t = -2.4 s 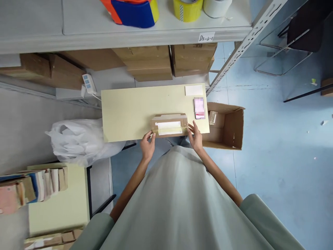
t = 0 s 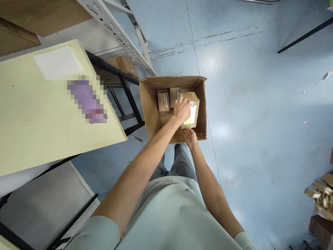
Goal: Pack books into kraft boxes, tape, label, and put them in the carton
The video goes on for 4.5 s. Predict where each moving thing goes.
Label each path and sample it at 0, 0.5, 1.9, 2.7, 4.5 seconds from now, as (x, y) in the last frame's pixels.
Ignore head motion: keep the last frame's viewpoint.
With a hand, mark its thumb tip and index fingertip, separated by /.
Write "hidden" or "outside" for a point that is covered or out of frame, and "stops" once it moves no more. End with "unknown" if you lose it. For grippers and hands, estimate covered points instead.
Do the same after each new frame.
small taped kraft box with white label: (190, 110) (189, 100) stops
left hand: (190, 108)/(191, 101) (173, 135)/(176, 125) outside outside outside
right hand: (189, 127)/(185, 127) (184, 140)/(185, 135) outside outside outside

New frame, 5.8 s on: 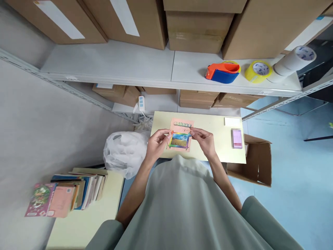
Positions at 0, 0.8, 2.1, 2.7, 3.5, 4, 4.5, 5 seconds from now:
small pink book with landscape cover: (180, 135) (183, 131) (175, 131) (182, 137) (180, 144) (176, 139) stops
left hand: (172, 134)/(170, 132) (183, 141)/(181, 136) (172, 141)/(172, 136) (170, 139)/(167, 130) (166, 145)/(169, 149) (163, 144)/(165, 142) (166, 143)/(162, 151) (157, 139)/(165, 144)
right hand: (191, 132)/(189, 129) (181, 142)/(181, 135) (183, 140)/(183, 133) (189, 141)/(184, 137) (187, 144)/(189, 145) (184, 142)/(184, 132) (181, 142)/(186, 152) (186, 136)/(182, 141)

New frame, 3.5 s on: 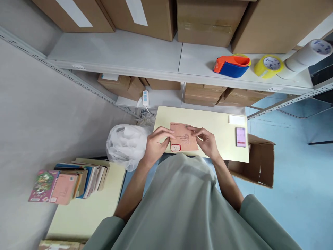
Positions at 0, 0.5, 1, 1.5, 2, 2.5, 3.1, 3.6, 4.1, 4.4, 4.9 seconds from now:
small pink book with landscape cover: (184, 137) (180, 133) (178, 136) (179, 135) (175, 138) (166, 118) stops
white foam wrapping sheet: hidden hidden hidden hidden hidden hidden hidden (122, 144) (94, 137) (113, 122) (150, 126)
left hand: (171, 135)/(174, 139) (168, 134)/(169, 133) (171, 134)/(167, 142) (162, 129)/(169, 136) (166, 140)/(167, 136) (148, 131)/(148, 124) (125, 150)/(129, 146) (115, 142)/(120, 141) (94, 129)/(100, 124) (110, 129)/(114, 123) (135, 124)/(138, 125)
right hand: (193, 135)/(194, 138) (190, 134)/(189, 124) (187, 133)/(191, 144) (191, 128)/(186, 134) (177, 137)/(179, 130) (165, 127)/(169, 124) (151, 134)/(155, 132) (133, 135)/(136, 135) (94, 133)/(102, 130) (105, 116)/(117, 121) (161, 123)/(166, 114)

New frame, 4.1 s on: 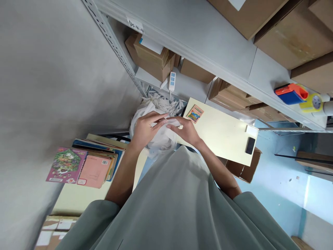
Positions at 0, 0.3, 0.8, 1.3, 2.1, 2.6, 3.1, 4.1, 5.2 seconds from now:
white foam wrapping sheet: (162, 127) (182, 116) (204, 128) (209, 132) (207, 137) (202, 136) (199, 131) (199, 135) (203, 135)
left hand: (166, 120)/(169, 115) (173, 120)/(172, 114) (192, 120)/(190, 120) (204, 124)/(203, 122) (213, 126)/(207, 125) (206, 127)/(204, 128) (202, 121)/(197, 118) (209, 133)/(206, 123) (207, 133)/(204, 123)
right hand: (166, 125)/(165, 120) (196, 115)/(192, 118) (231, 131)/(235, 123) (254, 133)/(248, 133) (247, 138)/(247, 137) (234, 139)/(236, 137) (232, 134)/(232, 132) (219, 135)/(222, 130) (216, 138)/(221, 133)

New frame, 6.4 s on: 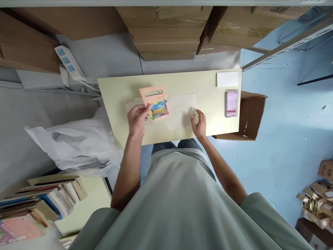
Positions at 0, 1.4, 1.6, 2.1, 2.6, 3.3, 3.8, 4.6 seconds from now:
small pink book with landscape cover: (155, 103) (189, 108) (189, 107) (188, 104) (189, 107) (187, 105) (182, 112) (173, 110)
white foam wrapping sheet: (173, 113) (171, 106) (170, 106) (165, 108) (167, 109) (168, 106) (167, 108) (167, 109)
left hand: (151, 105)/(147, 109) (183, 109)/(181, 111) (183, 109)/(182, 111) (184, 110)/(182, 110) (184, 112)/(184, 109) (192, 114)/(188, 110) (185, 121)/(185, 119) (168, 118)/(167, 118)
right hand: (192, 117)/(195, 107) (210, 99)/(208, 103) (200, 103)/(199, 103) (188, 107)/(183, 105) (194, 101)/(189, 95) (193, 105)/(186, 104) (183, 104)/(181, 95) (177, 99)/(177, 90)

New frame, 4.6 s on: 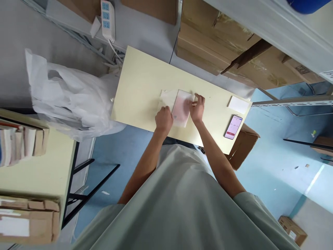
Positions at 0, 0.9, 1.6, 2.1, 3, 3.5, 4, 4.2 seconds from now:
small pink book with landscape cover: (182, 108) (181, 106) (167, 106) (162, 99) (140, 85) stops
white foam wrapping sheet: (175, 106) (177, 106) (167, 104) (162, 97) (140, 85) stops
left hand: (173, 114)/(172, 114) (174, 111)/(176, 102) (156, 116)/(158, 108) (151, 112)/(156, 104) (85, 149)/(90, 147) (42, 214)/(50, 204) (58, 221)/(33, 220) (61, 223)/(35, 221)
right hand: (190, 101)/(193, 94) (184, 111)/(185, 107) (173, 112)/(174, 108) (168, 110)/(171, 106) (138, 132)/(141, 129) (90, 189)/(97, 179) (35, 246)/(52, 229) outside/(46, 238)

